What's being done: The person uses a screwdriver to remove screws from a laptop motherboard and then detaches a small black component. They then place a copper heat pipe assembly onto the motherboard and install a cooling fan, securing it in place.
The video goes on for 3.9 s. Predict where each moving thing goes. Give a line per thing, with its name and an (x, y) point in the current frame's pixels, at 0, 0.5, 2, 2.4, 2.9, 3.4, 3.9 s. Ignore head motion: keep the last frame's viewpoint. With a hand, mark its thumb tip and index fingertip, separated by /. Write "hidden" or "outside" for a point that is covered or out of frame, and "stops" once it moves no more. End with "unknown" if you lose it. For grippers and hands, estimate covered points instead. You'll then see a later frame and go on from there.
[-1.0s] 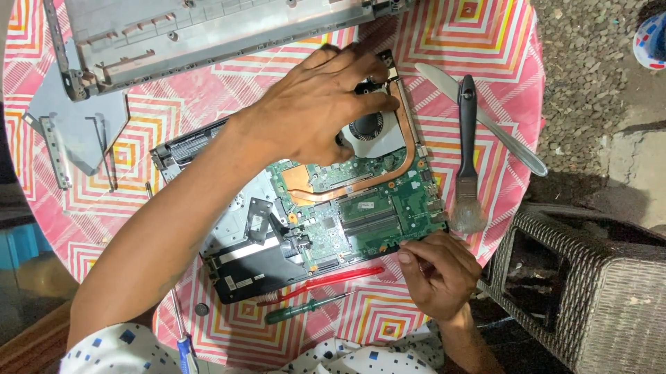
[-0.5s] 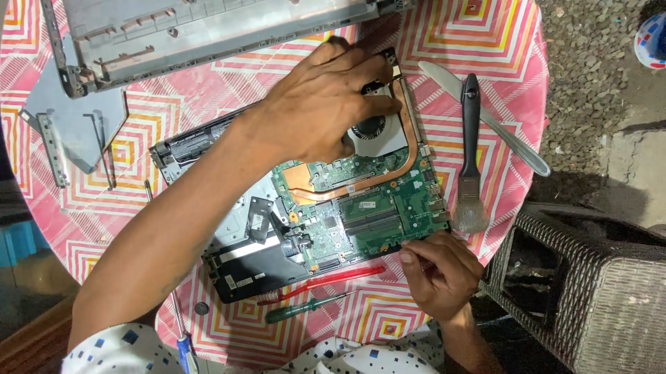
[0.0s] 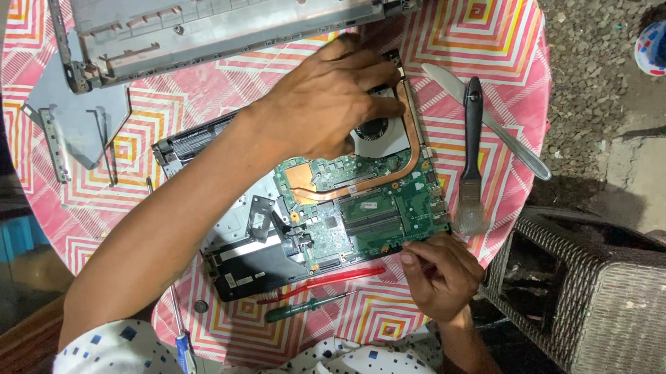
left hand: (342, 136)/(389, 116) (355, 144)/(338, 100) (352, 144)/(366, 98) (370, 154)/(367, 97) stops
right hand: (407, 251)/(407, 247) (426, 234)/(427, 226) (402, 151)/(402, 145) (394, 165)/(392, 157) (391, 170)/(387, 165) (382, 169)/(382, 168) (390, 170)/(386, 169)

